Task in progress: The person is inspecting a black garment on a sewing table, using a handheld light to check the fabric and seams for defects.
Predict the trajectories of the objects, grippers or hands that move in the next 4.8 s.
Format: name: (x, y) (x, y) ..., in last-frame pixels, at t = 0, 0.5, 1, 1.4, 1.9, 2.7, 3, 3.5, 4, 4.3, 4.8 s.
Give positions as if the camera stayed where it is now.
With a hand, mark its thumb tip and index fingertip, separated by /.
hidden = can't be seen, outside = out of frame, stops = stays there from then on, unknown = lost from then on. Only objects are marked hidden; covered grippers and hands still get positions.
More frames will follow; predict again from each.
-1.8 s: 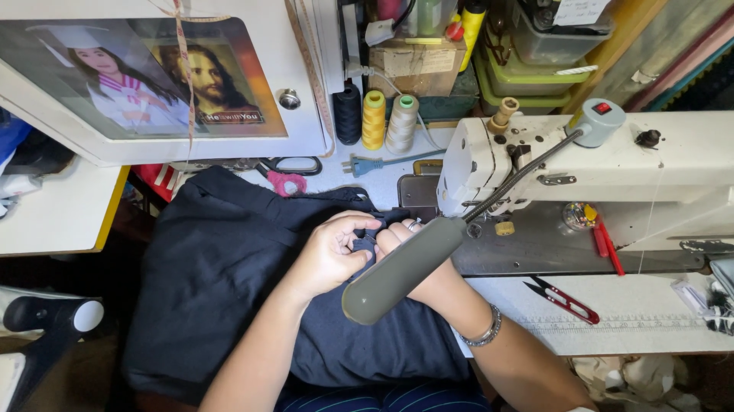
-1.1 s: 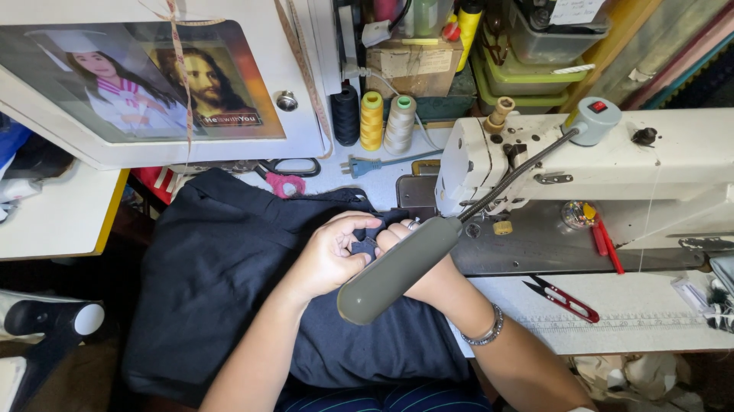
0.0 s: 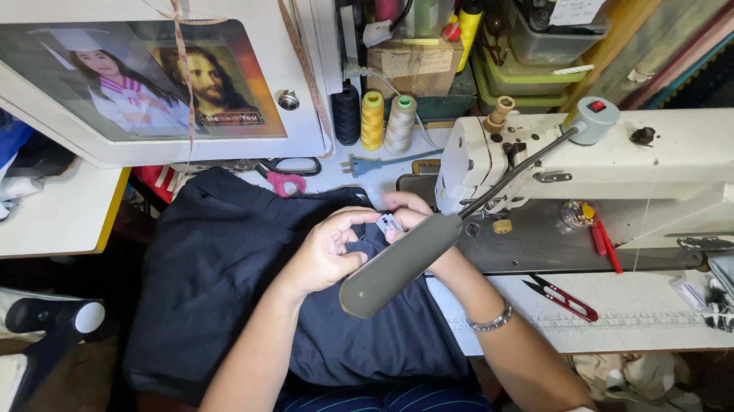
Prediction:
razor blade: (389, 224) (387, 219) (389, 227) (386, 234) (387, 230) (375, 242) (374, 243) (377, 244) (377, 245) (386, 239) (389, 227)
left hand: (363, 255)/(379, 215) (373, 238)/(371, 228) (369, 257)/(358, 256) (371, 267)/(385, 249) (363, 256)/(373, 233) (366, 259)/(379, 236) (365, 261)/(379, 231) (364, 265)/(380, 225) (365, 268)/(382, 225) (363, 271)/(381, 222) (366, 261)/(368, 243)
right hand: (388, 230)/(398, 237) (384, 226)/(394, 240) (387, 231)/(403, 243) (379, 238)/(394, 250) (388, 237)/(398, 239) (379, 252)/(395, 260) (378, 257)/(388, 257) (378, 250)/(395, 256) (377, 256)/(393, 258) (386, 245)/(398, 248) (389, 229)/(393, 241)

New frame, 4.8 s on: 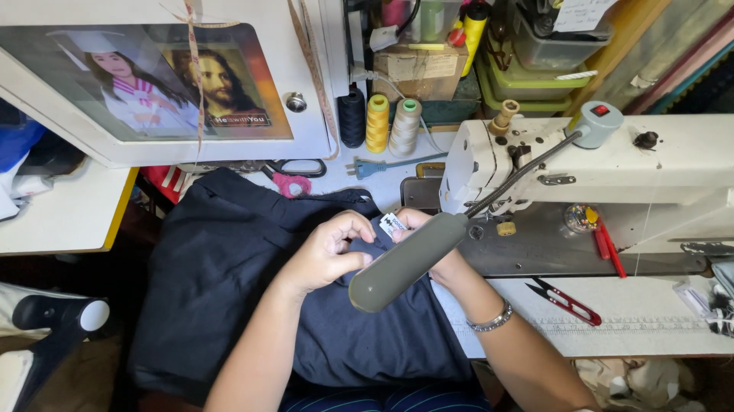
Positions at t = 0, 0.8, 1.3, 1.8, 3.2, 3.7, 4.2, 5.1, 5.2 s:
black garment: (276, 282) (277, 280) (278, 282) (279, 282) (277, 278) (277, 279) (277, 286) (298, 291) (298, 293)
razor blade: (392, 225) (398, 215) (392, 226) (379, 239) (379, 242) (375, 245) (397, 211) (389, 213) (388, 213)
left hand: (369, 259)/(372, 240) (382, 268)/(388, 258) (366, 252)/(375, 225) (365, 252)/(377, 221) (367, 259)/(380, 221) (366, 261)/(380, 219) (365, 265)/(379, 218) (350, 381)/(300, 358) (341, 377)/(296, 361)
right hand: (392, 227)/(397, 239) (398, 216)/(402, 227) (391, 233)/(394, 229) (381, 244)/(392, 247) (381, 245)/(384, 248) (373, 248)/(383, 253) (391, 231)/(396, 228) (394, 220)/(390, 219) (391, 216)/(392, 219)

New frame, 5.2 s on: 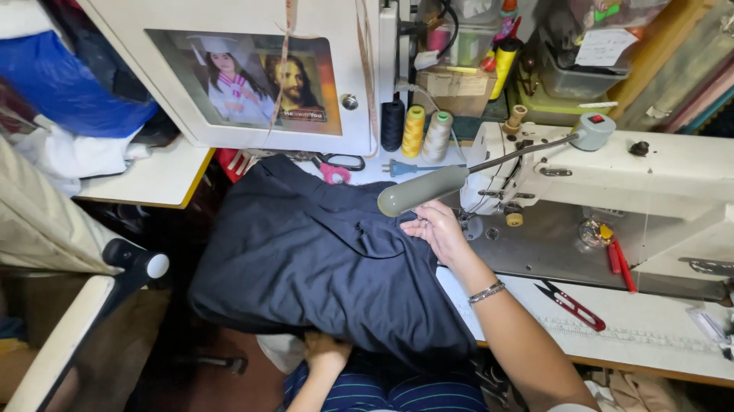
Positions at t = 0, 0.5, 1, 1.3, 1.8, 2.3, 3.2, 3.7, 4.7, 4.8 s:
black garment: (328, 267) (321, 280) (316, 297) (309, 306) (306, 307) (305, 306) (309, 291) (301, 276) (309, 271) (310, 271)
razor blade: (416, 204) (412, 205) (411, 198) (417, 200) (415, 202) (419, 203) (432, 203) (445, 207) hidden hidden
left hand: (354, 353)/(316, 333) (288, 359)/(280, 360) (270, 343)/(257, 359) (213, 349)/(202, 341) (267, 357)/(250, 329) (250, 394)/(252, 387) (372, 266)/(352, 241) (356, 186)/(361, 175) (385, 233)/(390, 218) (393, 241)/(394, 227)
right hand: (418, 208)/(418, 211) (413, 208)/(422, 213) (415, 201)/(423, 207) (417, 201)/(425, 208) (416, 203)/(425, 207) (419, 205)/(427, 209) (433, 203)/(432, 209) (444, 210)/(434, 214) (429, 209)/(425, 201) (428, 210)/(424, 200)

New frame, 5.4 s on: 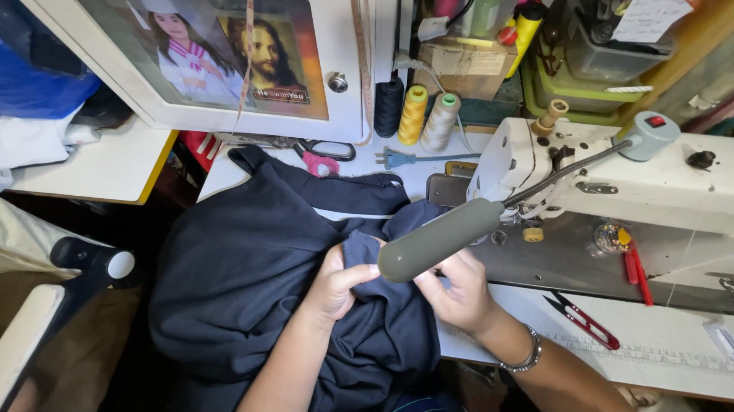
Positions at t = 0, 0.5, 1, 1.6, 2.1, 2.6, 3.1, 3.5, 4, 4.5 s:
left hand: (384, 268)/(381, 244) (381, 271)/(384, 246) (405, 274)/(399, 263) (389, 251)/(393, 241) (385, 262)/(378, 251) (389, 272)/(381, 253) (392, 276)/(388, 262) (392, 277)/(388, 262) (390, 276)/(388, 259) (387, 275)/(387, 256)
right hand: (418, 267)/(418, 268) (413, 263)/(406, 265) (412, 261)/(409, 260) (407, 261)/(401, 258) (408, 261)/(401, 258) (408, 269)/(401, 268) (407, 270)/(397, 273) (405, 269)/(399, 272) (408, 269)/(402, 280) (404, 269)/(402, 282)

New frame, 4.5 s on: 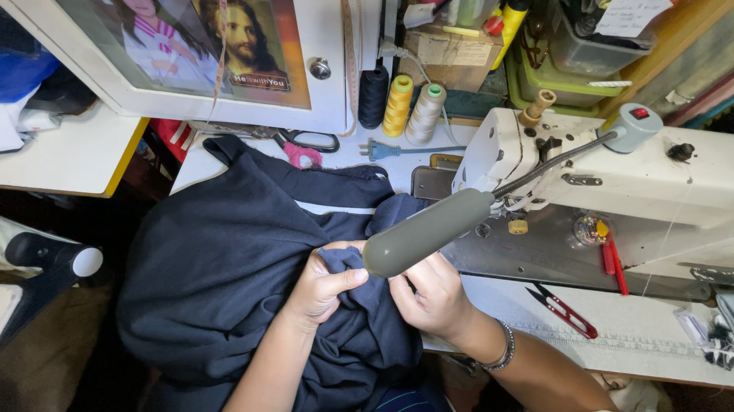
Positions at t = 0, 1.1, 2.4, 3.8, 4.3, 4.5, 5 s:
black garment: (264, 283) (264, 283) (274, 292) (269, 297) (263, 292) stops
razor blade: hidden hidden hidden (404, 255) (375, 293) (373, 305) (379, 283)
left hand: (376, 270)/(375, 250) (374, 275)/(365, 261) (282, 250)/(290, 241) (367, 292)/(377, 273) (355, 297)/(364, 266) (363, 305)/(369, 262) (365, 289)/(368, 285)
right hand: (393, 263)/(391, 276) (389, 264)/(392, 282) (402, 245)/(399, 243) (399, 258)/(403, 262) (379, 295)/(391, 306) (376, 306)/(388, 312) (385, 286)/(392, 294)

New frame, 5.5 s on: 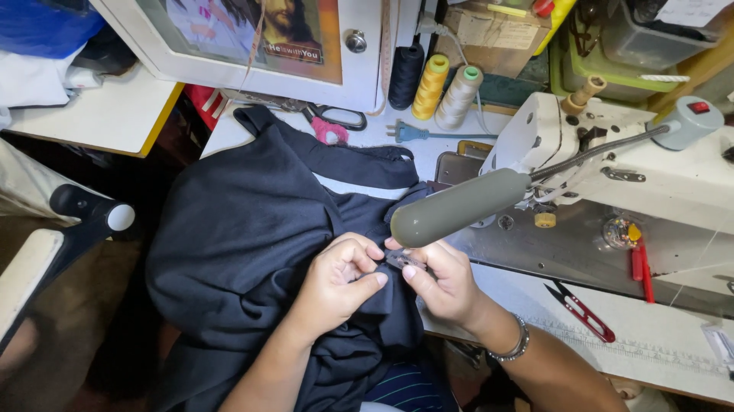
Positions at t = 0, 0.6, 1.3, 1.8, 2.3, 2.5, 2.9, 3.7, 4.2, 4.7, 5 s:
razor blade: (398, 261) (401, 264) (384, 271) (383, 272) (397, 264) (397, 260) (434, 231) (424, 178) (414, 190) (425, 187) (420, 183)
left hand: (385, 276)/(374, 271) (385, 280)/(391, 265) (378, 285)/(386, 251) (379, 286)/(388, 252) (372, 295)/(386, 246) (372, 294)/(389, 238) (373, 247)/(381, 241) (395, 214)/(391, 210) (390, 217)/(383, 222) (380, 213)/(379, 214) (374, 206)/(368, 213)
right hand: (400, 262)/(409, 275) (405, 267)/(412, 277) (396, 274)/(402, 279) (397, 275)/(401, 279) (404, 266)/(411, 276) (407, 263)/(412, 266) (437, 236)/(433, 244) (433, 191)/(422, 179) (422, 201)/(418, 205) (436, 196)/(432, 203) (432, 191)/(425, 199)

